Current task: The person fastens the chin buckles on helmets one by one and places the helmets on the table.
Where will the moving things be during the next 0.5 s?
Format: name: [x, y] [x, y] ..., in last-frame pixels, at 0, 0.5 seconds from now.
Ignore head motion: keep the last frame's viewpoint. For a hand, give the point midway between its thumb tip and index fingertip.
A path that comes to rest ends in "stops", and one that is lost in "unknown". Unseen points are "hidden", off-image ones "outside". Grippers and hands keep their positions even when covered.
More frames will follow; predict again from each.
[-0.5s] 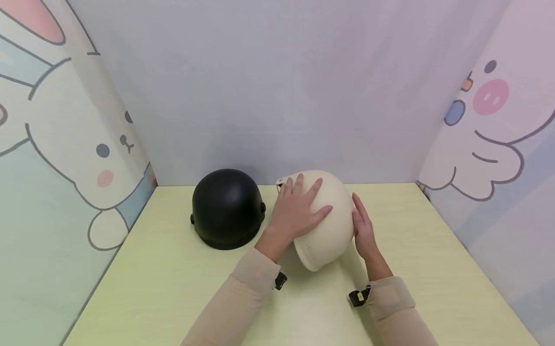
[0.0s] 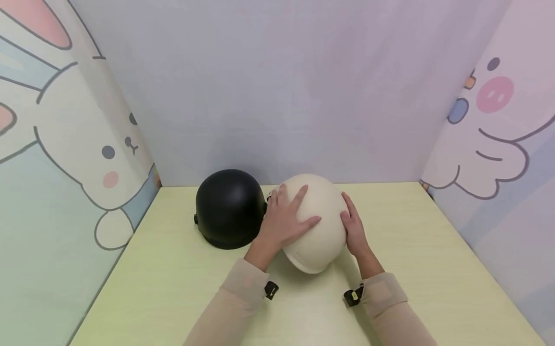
left hand: [314, 203] [296, 213]
right hand: [344, 202] [330, 208]

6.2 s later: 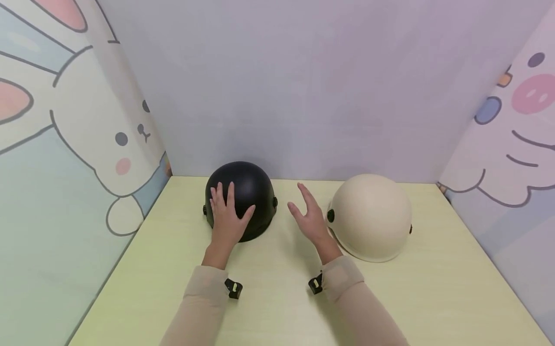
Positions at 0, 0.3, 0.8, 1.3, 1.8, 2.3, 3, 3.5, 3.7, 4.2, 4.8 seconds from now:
black helmet: [240, 201] [240, 201] [240, 201] [240, 202] [240, 202] [242, 201] [251, 197] [257, 196] stops
right hand: [295, 193] [285, 193] [270, 196] [265, 197] [265, 197] unknown

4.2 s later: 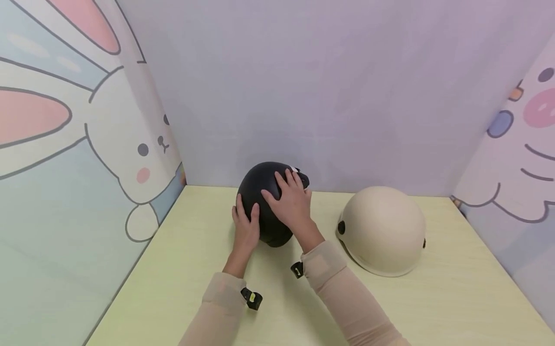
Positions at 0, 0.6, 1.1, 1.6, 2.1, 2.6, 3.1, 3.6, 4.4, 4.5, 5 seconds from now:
black helmet: [272, 204] [273, 203] [273, 203] [275, 204] [273, 205] [272, 207] [275, 210] [272, 213] stops
left hand: [246, 199] [245, 202] [245, 200] [250, 187] [259, 180] [258, 184] [251, 194] [245, 198] [254, 193] stops
right hand: [269, 182] [266, 183] [266, 183] [270, 184] [273, 188] [293, 183] [280, 186] [271, 189] [270, 191] [270, 192] [283, 198]

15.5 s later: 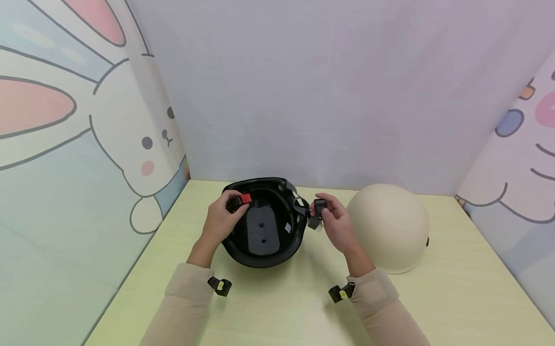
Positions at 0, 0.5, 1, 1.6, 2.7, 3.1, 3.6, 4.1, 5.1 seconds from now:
left hand: [243, 202] [243, 202] [243, 202] [244, 203] [244, 201] [243, 201] [246, 204] [247, 206] [251, 212]
right hand: [321, 204] [321, 208] [322, 210] [317, 197] [289, 192] [277, 193] [264, 196] [261, 199] [260, 208]

